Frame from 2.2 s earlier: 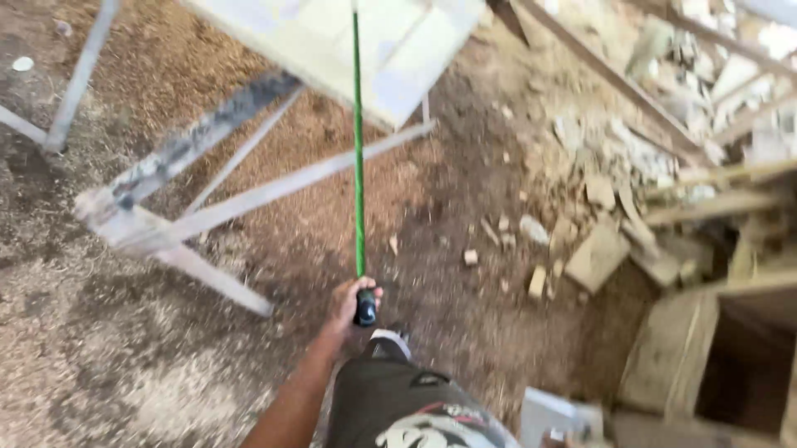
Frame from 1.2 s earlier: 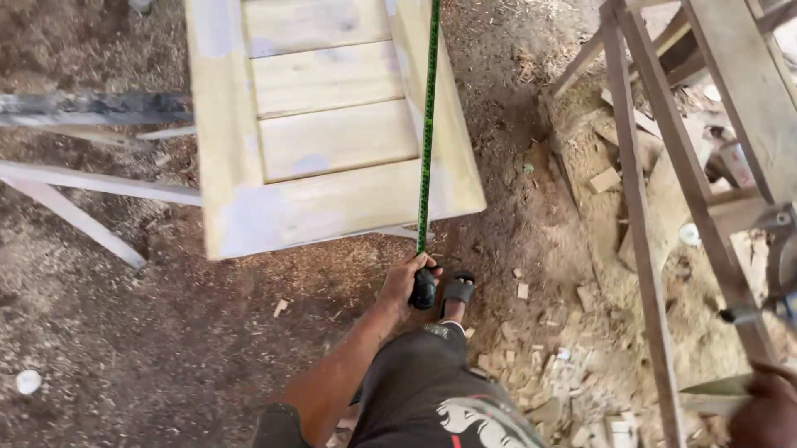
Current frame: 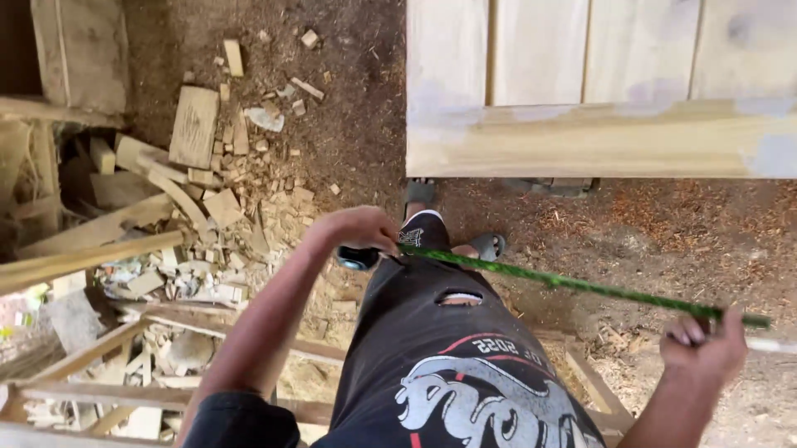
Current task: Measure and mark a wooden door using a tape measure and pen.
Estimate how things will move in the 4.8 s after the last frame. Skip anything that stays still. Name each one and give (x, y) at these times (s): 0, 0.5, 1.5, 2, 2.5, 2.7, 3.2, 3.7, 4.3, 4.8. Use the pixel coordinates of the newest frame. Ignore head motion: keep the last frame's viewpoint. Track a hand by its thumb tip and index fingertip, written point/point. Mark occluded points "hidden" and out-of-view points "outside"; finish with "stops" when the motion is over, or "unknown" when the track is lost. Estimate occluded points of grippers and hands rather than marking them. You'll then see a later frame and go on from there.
black tape measure with green blade: (542, 277) (434, 166) (405, 128) (389, 125) (382, 116) stops
white ballpoint pen: (766, 346) (567, 159) (551, 103) (534, 103) (514, 95) (512, 95) stops
left hand: (395, 252)/(397, 249) (366, 165)/(371, 164) (343, 131)/(348, 131) (327, 126)/(333, 124) (318, 120)/(323, 121) stops
right hand: (734, 309)/(715, 308) (529, 159)/(548, 163) (526, 121)/(527, 119) (509, 121)/(512, 119) (494, 118)/(495, 105) (490, 118)/(495, 104) stops

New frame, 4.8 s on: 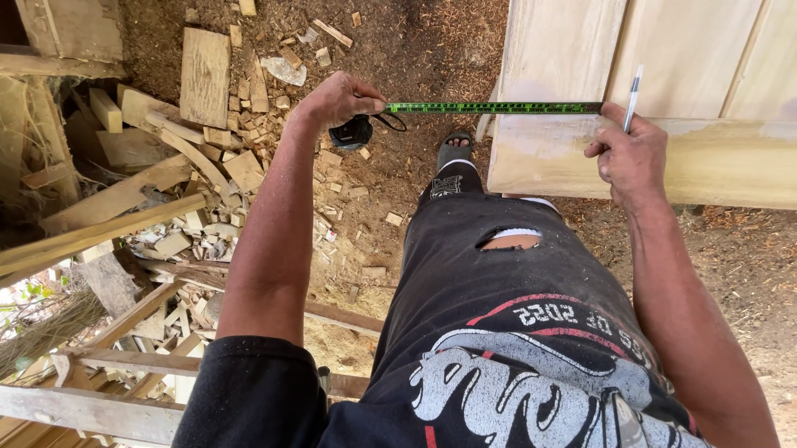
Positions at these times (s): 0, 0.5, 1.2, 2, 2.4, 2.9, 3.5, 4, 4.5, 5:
black tape measure with green blade: (462, 108) (462, 110) (482, 79) (722, 185) (770, 173) (618, 152) (594, 125) (637, 116) (622, 121) (627, 111)
white ballpoint pen: (631, 103) (631, 106) (605, 130) outside outside (746, 154) (783, 118) outside outside (795, 98)
left hand: (382, 107)/(385, 105) (381, 107)/(384, 106) (419, 104)/(417, 115) (487, 182)/(482, 179) (533, 196)/(522, 187) (541, 152)/(539, 145) (509, 127)/(507, 119) (547, 121)/(545, 113) (528, 127)/(521, 119) (526, 117)/(516, 112)
right hand: (601, 132)/(604, 109) (600, 134)/(602, 111) (590, 139)/(575, 150) outside outside (701, 154)/(683, 165) (744, 127)/(731, 131) (774, 114)/(777, 109) (757, 121)/(752, 121) (750, 118)/(750, 114)

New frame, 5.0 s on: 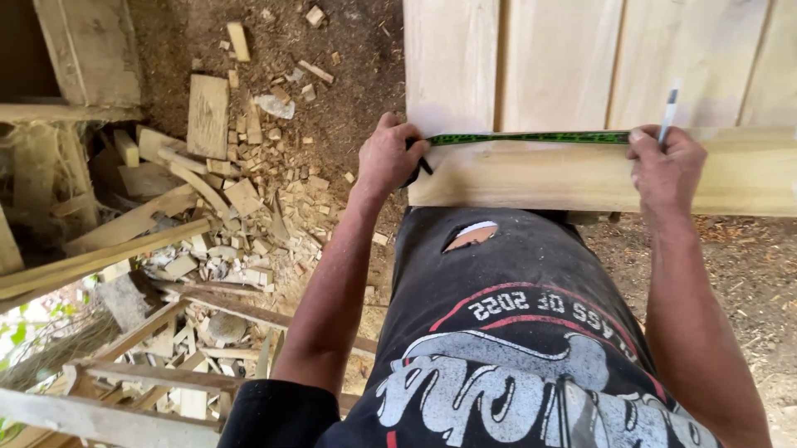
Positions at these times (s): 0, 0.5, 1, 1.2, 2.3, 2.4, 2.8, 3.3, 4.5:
black tape measure with green blade: (517, 137) (532, 132) (539, 128) (543, 129) (547, 129) (551, 128) stops
white ballpoint pen: (667, 118) (688, 110) (699, 104) (702, 105) (705, 102) stops
left hand: (425, 146)/(419, 142) (437, 138)/(428, 135) (443, 134)/(432, 132) (446, 134)/(434, 133) (448, 134)/(433, 134) (451, 134)/(436, 133) stops
right hand: (632, 138)/(633, 134) (652, 130)/(653, 128) (664, 129)/(663, 123) (665, 129)/(665, 122) (668, 128)/(669, 125) stops

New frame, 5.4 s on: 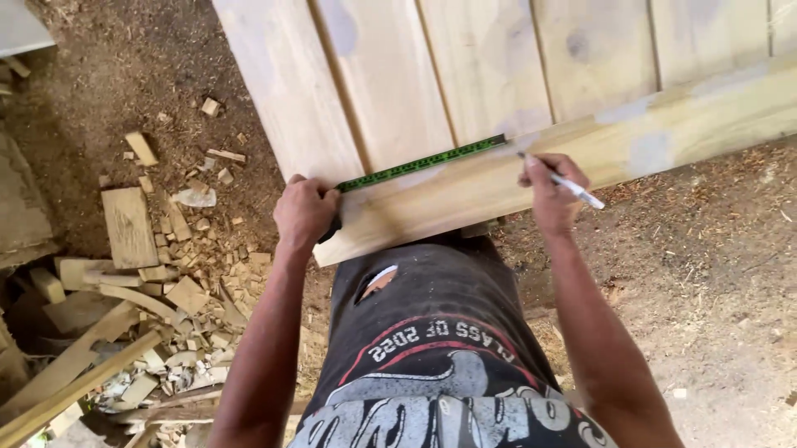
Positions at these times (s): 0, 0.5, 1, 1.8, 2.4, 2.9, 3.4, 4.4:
white ballpoint pen: (564, 183) (565, 169) (563, 154) (565, 151) (575, 136) (574, 144) (576, 144) (624, 130)
right hand: (536, 155)/(533, 155) (532, 155)/(531, 153) (525, 146)/(529, 147) (527, 147)/(532, 149) (536, 136)/(537, 135) (541, 143)/(545, 142) (541, 142)/(546, 142) (589, 116)/(583, 127)

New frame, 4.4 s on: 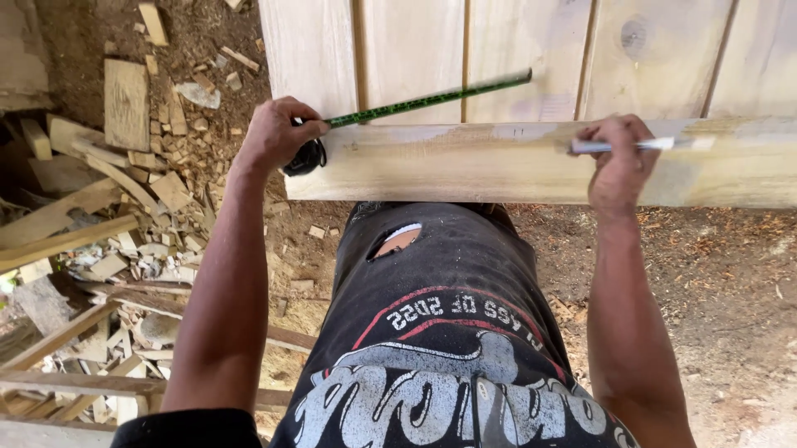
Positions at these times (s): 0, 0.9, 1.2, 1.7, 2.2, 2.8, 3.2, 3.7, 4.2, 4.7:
black tape measure with green blade: (407, 105) (542, 119) (556, 118) (567, 118) (574, 121) (571, 123) (573, 127) (566, 123) (553, 123) (550, 125)
white ballpoint pen: (639, 146) (708, 105) (717, 103) (723, 110) (728, 115) (729, 116) (778, 211) outside (776, 151) (778, 154)
left hand: (324, 126)/(318, 125) (452, 127)/(442, 125) (459, 125)/(447, 125) (467, 124)/(457, 124) (474, 127)/(458, 125) (473, 126)/(462, 124) (466, 127)/(459, 124) stops
right hand: (608, 118)/(597, 129) (667, 106)/(666, 104) (675, 108)/(675, 103) (684, 113)/(685, 106) (687, 119)/(690, 111) (685, 122)/(693, 110) (759, 190)/(710, 190) (771, 162)/(766, 160) (738, 133)/(743, 130) (738, 134)/(745, 137)

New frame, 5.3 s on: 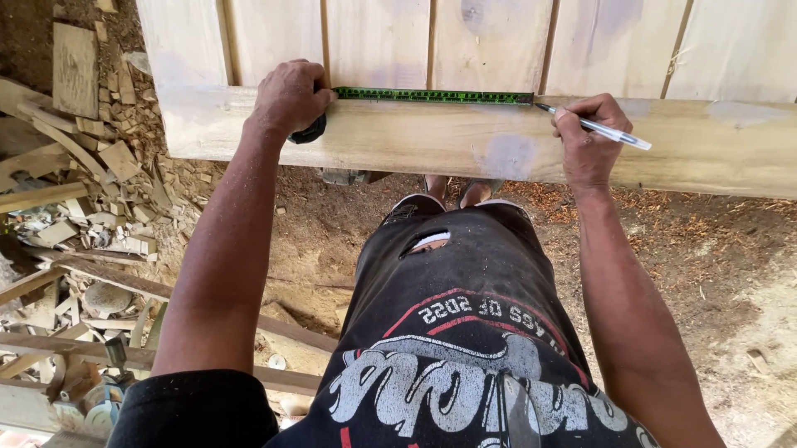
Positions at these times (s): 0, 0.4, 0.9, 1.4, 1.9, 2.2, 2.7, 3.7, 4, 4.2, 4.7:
black tape measure with green blade: (417, 96) (418, 96) (419, 96) (419, 97) (424, 91) (432, 90) (555, 99) (589, 97) (588, 99) stops
white ballpoint pen: (595, 127) (594, 127) (603, 127) (605, 128) (639, 133) (738, 135) (725, 106) (760, 98) (760, 99) (756, 101) (752, 106)
left hand: (333, 98)/(325, 94) (333, 98)/(325, 93) (334, 98)/(324, 94) (334, 98)/(325, 94) (340, 99)/(334, 97) (338, 97)/(335, 93) (473, 97)/(465, 92) (489, 96)/(477, 99) (488, 95)/(477, 99) (487, 96)/(476, 98) (478, 95)/(475, 94)
right hand: (564, 110)/(569, 113) (564, 111)/(569, 114) (571, 111)/(576, 112) (574, 110)/(579, 112) (604, 111)/(609, 113) (726, 110)/(696, 126) (678, 103)/(686, 103) (714, 97)/(718, 102) (715, 98)/(719, 104) (709, 101)/(714, 107) (706, 106)/(712, 104)

